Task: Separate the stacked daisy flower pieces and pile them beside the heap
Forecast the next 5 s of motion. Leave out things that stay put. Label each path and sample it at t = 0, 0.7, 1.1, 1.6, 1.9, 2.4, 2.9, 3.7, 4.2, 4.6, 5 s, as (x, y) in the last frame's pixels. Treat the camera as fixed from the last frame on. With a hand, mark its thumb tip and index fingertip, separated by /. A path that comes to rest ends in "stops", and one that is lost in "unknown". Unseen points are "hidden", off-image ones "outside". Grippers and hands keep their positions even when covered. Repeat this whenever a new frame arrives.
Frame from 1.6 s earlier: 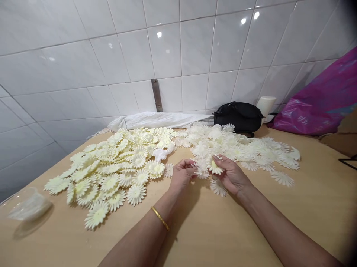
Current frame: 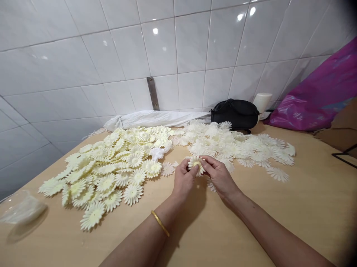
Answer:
stack of pale yellow daisy pieces: (196, 165) (196, 165) (210, 157) (209, 157) (208, 158) (207, 158) (206, 158) (197, 166) (211, 156) (203, 160) (206, 158)
thin white daisy piece: hidden hidden (200, 165) (197, 165) (197, 165) (196, 165) (190, 161) hidden hidden hidden hidden
left hand: (201, 165)/(200, 166) (201, 160)/(200, 170) (203, 165)/(202, 167) (198, 165)/(196, 164) (200, 166)/(197, 166) (199, 165)/(197, 164) (192, 156)/(191, 165) (199, 160)/(195, 171) (194, 157)/(194, 163) (194, 162)/(196, 163) (192, 158)/(191, 164)
right hand: (200, 160)/(196, 159) (200, 160)/(201, 167) (210, 153)/(213, 158) (211, 153)/(217, 155) (210, 155)/(215, 156) (209, 155)/(214, 156) (208, 155)/(212, 157) (200, 162)/(201, 164) (212, 151)/(216, 156) (206, 156)/(209, 159) (209, 154)/(211, 158)

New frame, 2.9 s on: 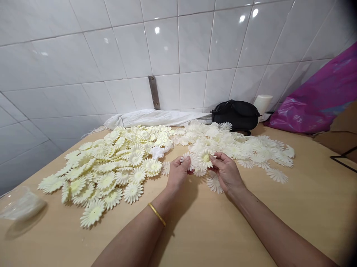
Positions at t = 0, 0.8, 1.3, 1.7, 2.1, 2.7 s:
stack of pale yellow daisy pieces: (206, 158) (197, 165) (211, 156) (203, 159) (206, 158) (203, 162)
left hand: (192, 156)/(191, 164) (199, 160)/(195, 171) (194, 157)/(194, 162) (194, 162)/(197, 163) (193, 157)/(191, 164) (198, 161)/(190, 149)
right hand: (208, 155)/(212, 157) (201, 161)/(201, 164) (213, 151)/(216, 156) (207, 155)/(209, 159) (209, 154)/(212, 158) (206, 157)/(208, 160)

